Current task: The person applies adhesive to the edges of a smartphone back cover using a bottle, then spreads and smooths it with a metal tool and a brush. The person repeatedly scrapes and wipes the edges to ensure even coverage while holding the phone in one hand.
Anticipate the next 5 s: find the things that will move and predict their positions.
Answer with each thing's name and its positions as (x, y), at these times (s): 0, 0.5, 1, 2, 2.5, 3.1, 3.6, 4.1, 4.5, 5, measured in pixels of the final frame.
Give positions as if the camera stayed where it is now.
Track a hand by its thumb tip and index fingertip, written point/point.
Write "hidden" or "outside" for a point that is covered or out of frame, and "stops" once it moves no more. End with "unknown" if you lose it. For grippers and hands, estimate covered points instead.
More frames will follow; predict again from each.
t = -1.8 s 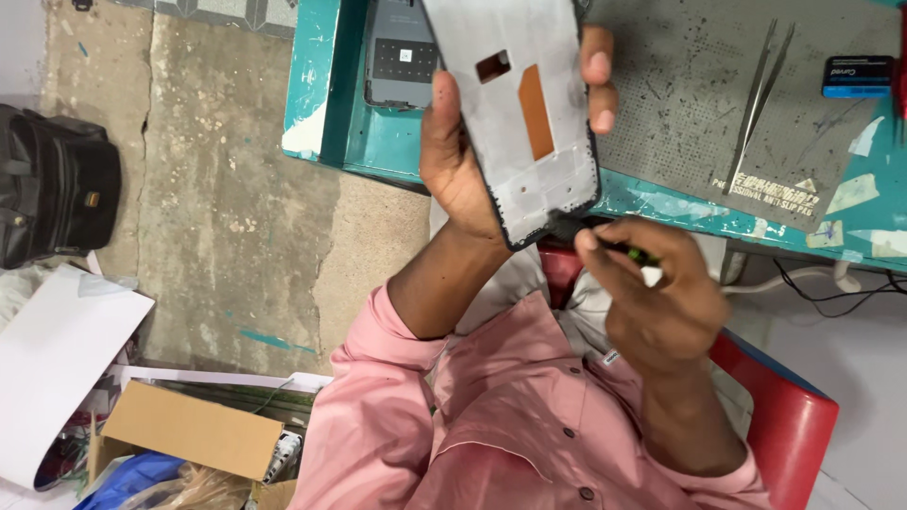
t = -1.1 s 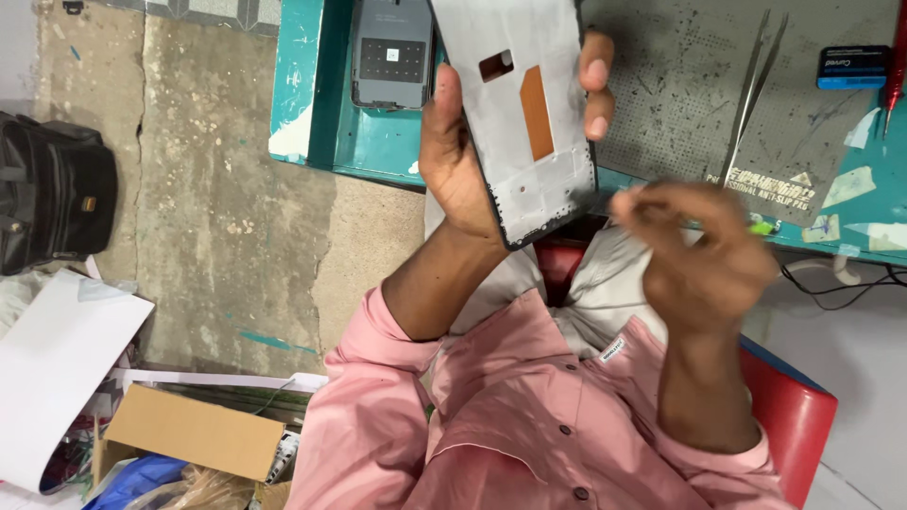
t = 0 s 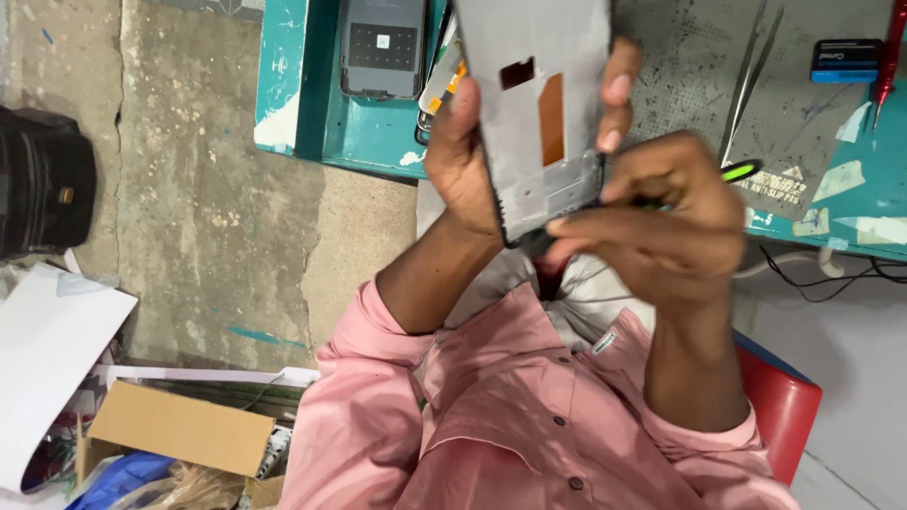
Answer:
phone frame with silver plate: (536, 99) (521, 91) (533, 88) (514, 96) (536, 132) (537, 150) (518, 136) (492, 129) (538, 90) (575, 53)
black and green brush: (645, 204) (688, 205) (672, 197) (666, 268) (697, 287) (689, 289) (672, 300) (645, 272) (615, 237) (648, 236)
left hand: (451, 84)/(577, 48) (432, 75)/(556, 35) (452, 72)/(567, 37) (415, 57)/(528, 14) (437, 93)/(525, 23) (440, 117)/(490, 49) (420, 101)/(494, 31) (397, 104)/(519, 83) (458, 54)/(567, 31) (466, 29)/outside
right hand: (554, 244)/(575, 213) (622, 209)/(643, 199) (579, 229)/(609, 195) (571, 243)/(600, 239) (598, 263)/(618, 265) (616, 266)/(631, 273) (577, 295)/(621, 274) (572, 288)/(604, 253) (564, 252)/(596, 220) (575, 201)/(619, 172)

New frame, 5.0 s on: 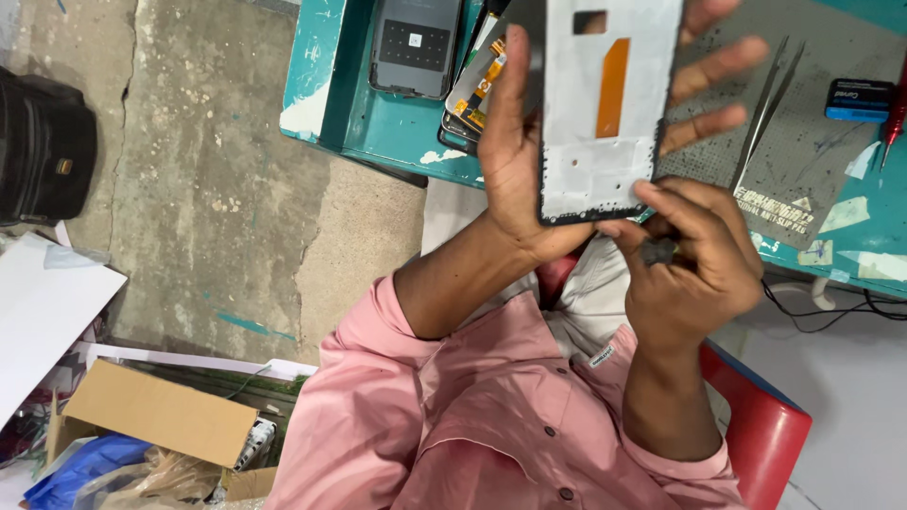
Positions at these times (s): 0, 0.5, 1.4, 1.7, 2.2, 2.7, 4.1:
phone frame with silver plate: (608, 68) (606, 92) (627, 117) (704, 110) (641, 127) (592, 102) (552, 91)
black and green brush: (663, 252) (663, 259) (664, 232) (617, 280) (670, 229) (690, 252) (680, 214)
left hand: (505, 34)/outside (540, 111)/(658, 91) (571, 92)/(629, 64) (612, 104)/(648, 49) (598, 111)/(654, 48) (552, 115)/(619, 90) (524, 80)/(606, 47)
right hand: (593, 213)/(640, 187) (594, 222)/(631, 191) (630, 226)/(640, 200) (691, 208)/(657, 193) (635, 220)/(654, 190) (627, 244)/(663, 203) (593, 217)/(580, 198)

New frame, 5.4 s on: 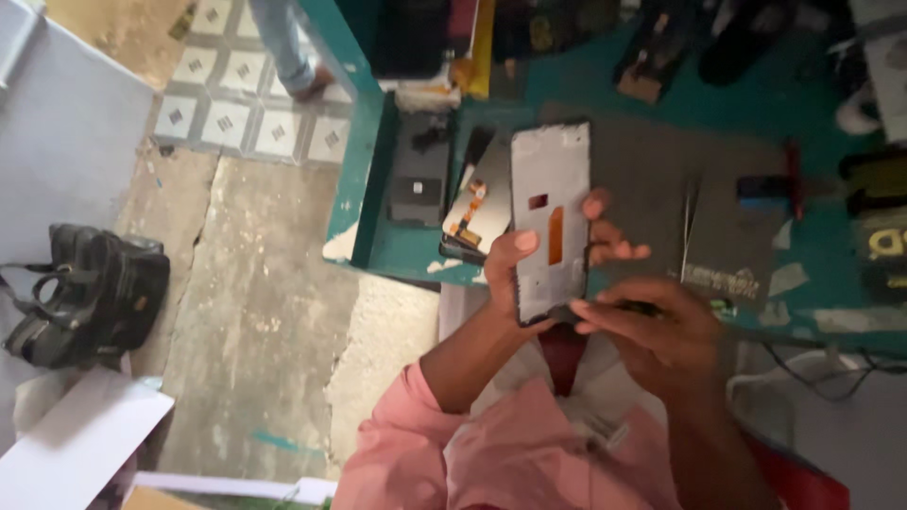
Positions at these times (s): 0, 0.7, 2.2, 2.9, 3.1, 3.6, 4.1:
phone frame with silver plate: (550, 222) (540, 214) (465, 229) (504, 236) (528, 243) (560, 245) (552, 248)
black and green brush: (624, 310) (620, 313) (582, 317) (629, 310) (619, 329) (623, 340) (617, 346)
left hand: (521, 233)/(585, 197) (514, 238)/(581, 207) (476, 293)/(500, 218) (512, 299)/(555, 229) (526, 289)/(583, 232) (554, 289)/(576, 177) (542, 268)/(542, 161)
right hand: (594, 307)/(581, 300) (585, 312)/(581, 307) (559, 323)/(555, 323) (618, 312)/(627, 282) (592, 322)/(602, 294) (604, 321)/(604, 307) (600, 325)/(605, 311)

